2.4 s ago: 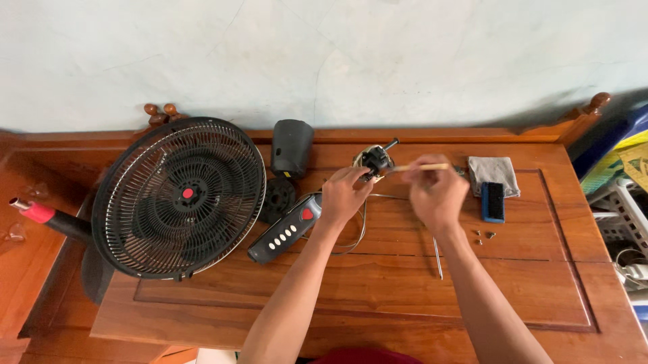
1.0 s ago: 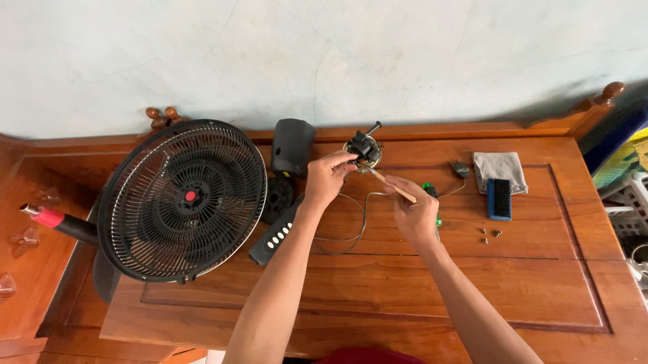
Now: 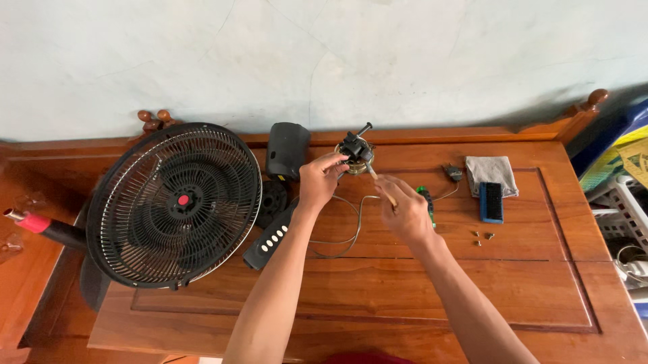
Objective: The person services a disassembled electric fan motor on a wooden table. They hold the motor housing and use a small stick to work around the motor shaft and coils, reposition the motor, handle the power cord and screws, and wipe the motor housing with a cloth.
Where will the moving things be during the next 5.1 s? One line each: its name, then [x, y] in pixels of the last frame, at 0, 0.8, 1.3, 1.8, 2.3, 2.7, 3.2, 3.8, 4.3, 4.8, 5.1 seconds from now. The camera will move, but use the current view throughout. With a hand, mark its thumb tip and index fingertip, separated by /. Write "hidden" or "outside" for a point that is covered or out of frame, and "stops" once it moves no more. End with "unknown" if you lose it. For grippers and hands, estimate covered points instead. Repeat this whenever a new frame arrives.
metal fan motor: [355, 154] [355, 152] [356, 153] [356, 156] [361, 161] [366, 164] [381, 183] [382, 186] stops
small wooden-handled paintbrush: [382, 185] [412, 163] [405, 156] [425, 150] [403, 139] [415, 149] [422, 157] [405, 175] [398, 180] stops
gray fan neck with control buttons: [270, 240] [270, 240] [270, 240] [270, 240] [270, 240] [270, 240] [285, 233] [286, 235] [286, 239] [299, 243] [316, 250]
left hand: [342, 165]/[346, 155] [343, 165]/[346, 155] [345, 168]/[347, 157] [348, 170]/[346, 160] [351, 176]/[352, 165] [360, 182]/[358, 172] [378, 206]/[380, 203] [381, 210]/[383, 206] [381, 212]/[371, 201] [336, 226]/[319, 208] [342, 226]/[331, 222]
right hand: [382, 191]/[377, 181] [416, 161]/[412, 160] [407, 151]/[408, 153] [424, 144]/[423, 146] [403, 136]/[401, 140] [418, 144]/[415, 143] [420, 153]/[423, 156] [399, 179]/[406, 182] [394, 201]/[398, 187] [395, 199]/[407, 191] [398, 200]/[406, 187]

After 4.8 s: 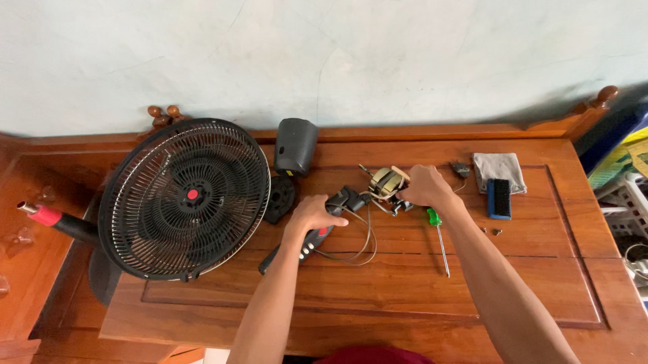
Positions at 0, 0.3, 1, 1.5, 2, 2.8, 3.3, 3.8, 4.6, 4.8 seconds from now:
metal fan motor: [387, 185] [389, 185] [388, 185] [388, 187] [376, 167] [367, 165] [369, 170] [373, 174] stops
small wooden-handled paintbrush: [403, 174] [403, 175] [401, 174] [447, 201] [416, 187] [396, 193] [418, 192] [428, 202] [414, 177] [427, 172]
gray fan neck with control buttons: [307, 238] [325, 244] [327, 241] [314, 246] stops
left hand: [342, 223]/[325, 204] [348, 223]/[337, 218] [365, 216]/[358, 208] [366, 160]/[367, 171] [351, 141]/[351, 147] [383, 171]/[381, 166] [388, 189]/[392, 178] [399, 207]/[399, 198] [382, 214]/[378, 175] [386, 222]/[376, 174]
right hand: [401, 196]/[413, 188] [404, 197]/[412, 184] [405, 187]/[410, 182] [408, 193]/[411, 189] [398, 184]/[402, 173] [382, 182]/[377, 179] [396, 173]/[392, 183] [405, 195]/[400, 198] [419, 166]/[409, 175] [425, 168]/[419, 168]

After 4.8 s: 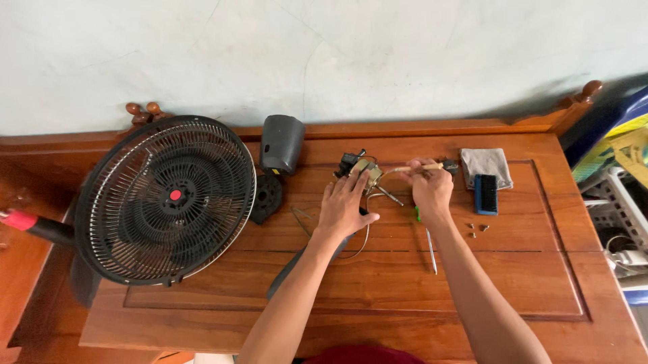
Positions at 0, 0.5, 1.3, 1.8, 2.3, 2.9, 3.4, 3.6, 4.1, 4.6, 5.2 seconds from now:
small wooden-handled paintbrush: [415, 168] [403, 164] [395, 160] [406, 161] [397, 166] [385, 173] [387, 176] [380, 183] [384, 181] [380, 190] [402, 187]
gray fan neck with control buttons: [296, 263] [292, 267] [279, 245] [279, 245] [279, 245] [279, 245] [279, 245] [279, 245] [279, 245] [273, 246] [281, 245]
left hand: [375, 218]/[364, 170] [353, 233]/[342, 186] [363, 184]/[367, 161] [360, 178]/[360, 174] [351, 187]/[349, 172] [346, 189]/[352, 172] [340, 192]/[351, 171] [340, 193]/[351, 172] [340, 197]/[353, 178] [338, 200]/[344, 189] [364, 223]/[349, 183]
right hand: [414, 164]/[408, 164] [402, 165]/[396, 161] [398, 157]/[396, 153] [408, 163]/[403, 156] [395, 169]/[390, 164] [382, 175]/[377, 170] [383, 177]/[379, 174] [381, 183]/[375, 179] [382, 182]/[378, 176] [383, 185]/[381, 183] [403, 188]/[399, 184]

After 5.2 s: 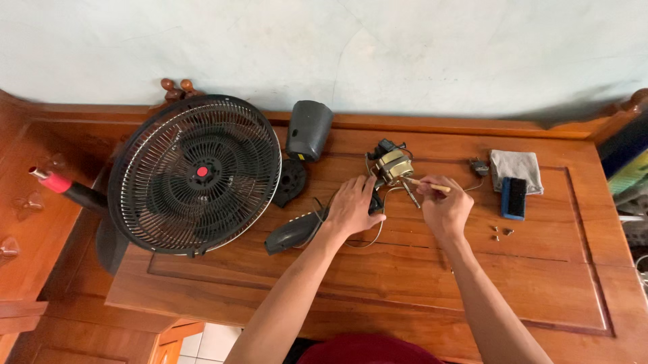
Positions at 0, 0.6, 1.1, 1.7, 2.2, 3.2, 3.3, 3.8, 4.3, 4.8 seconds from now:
small wooden-handled paintbrush: [425, 184] [416, 189] [408, 185] [436, 176] [444, 190] [444, 183] [441, 185] [434, 182] [435, 185] [436, 187]
gray fan neck with control buttons: [298, 231] [287, 218] [284, 216] [291, 229] [308, 220] stops
left hand: [381, 217]/[370, 176] [373, 204]/[362, 163] [362, 195]/[358, 167] [376, 216]/[368, 177] [413, 198]/[403, 214] [410, 201]/[411, 207] [410, 202]/[412, 207] [413, 203]/[409, 208] [405, 206]/[410, 211] [392, 188]/[394, 186]
right hand: [426, 185]/[422, 181] [419, 188]/[413, 188] [409, 183]/[404, 183] [439, 173]/[437, 173] [452, 186]/[451, 189] [454, 177]/[460, 180] [451, 177]/[458, 179] [440, 172]/[447, 176] [437, 178]/[446, 180] [436, 179]/[448, 179]

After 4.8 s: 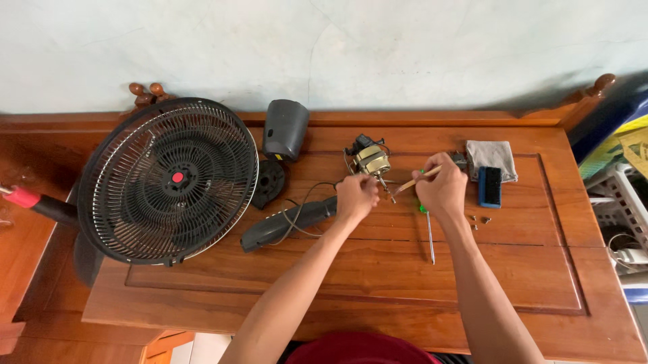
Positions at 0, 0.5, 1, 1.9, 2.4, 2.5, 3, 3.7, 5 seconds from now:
left hand: [374, 184]/[376, 181] [344, 175]/[343, 166] [359, 183]/[352, 169] [378, 199]/[378, 192] [350, 175]/[344, 165] [351, 175]/[344, 164] [353, 174]/[347, 171] [354, 174]/[349, 173] [354, 174]/[350, 176]
right hand: [415, 172]/[427, 172] [412, 168]/[423, 166] [424, 172]/[435, 172] [430, 176]/[429, 178] [417, 176]/[420, 179] [418, 169]/[421, 172] [414, 170]/[418, 173] [411, 164]/[415, 167] [414, 170]/[419, 173]

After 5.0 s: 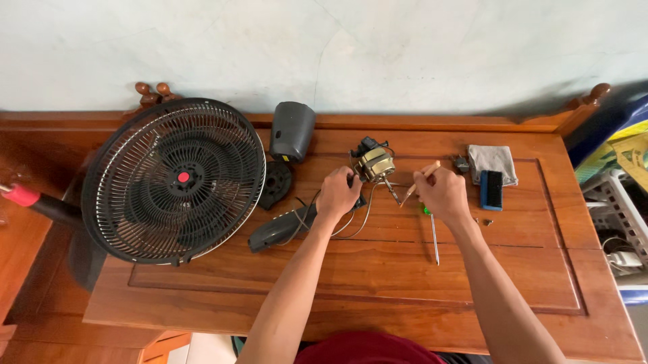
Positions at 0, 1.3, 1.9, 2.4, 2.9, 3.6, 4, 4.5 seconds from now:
small wooden-handled paintbrush: [418, 182] [407, 178] [407, 179] [409, 181] [410, 188] [455, 198] [455, 214] [461, 197]
left hand: [357, 177]/[352, 179] [358, 178]/[353, 181] [357, 177]/[352, 179] [356, 177]/[352, 179] [357, 178]/[351, 181] [354, 178]/[348, 179] [355, 176]/[350, 171] [428, 203]/[428, 193]
right hand: [416, 173]/[421, 176] [408, 175]/[404, 175] [415, 180]/[405, 176] [420, 185]/[407, 182] [420, 190]/[408, 187] [450, 182]/[458, 183] [449, 199]/[451, 196] [475, 204]/[481, 203]

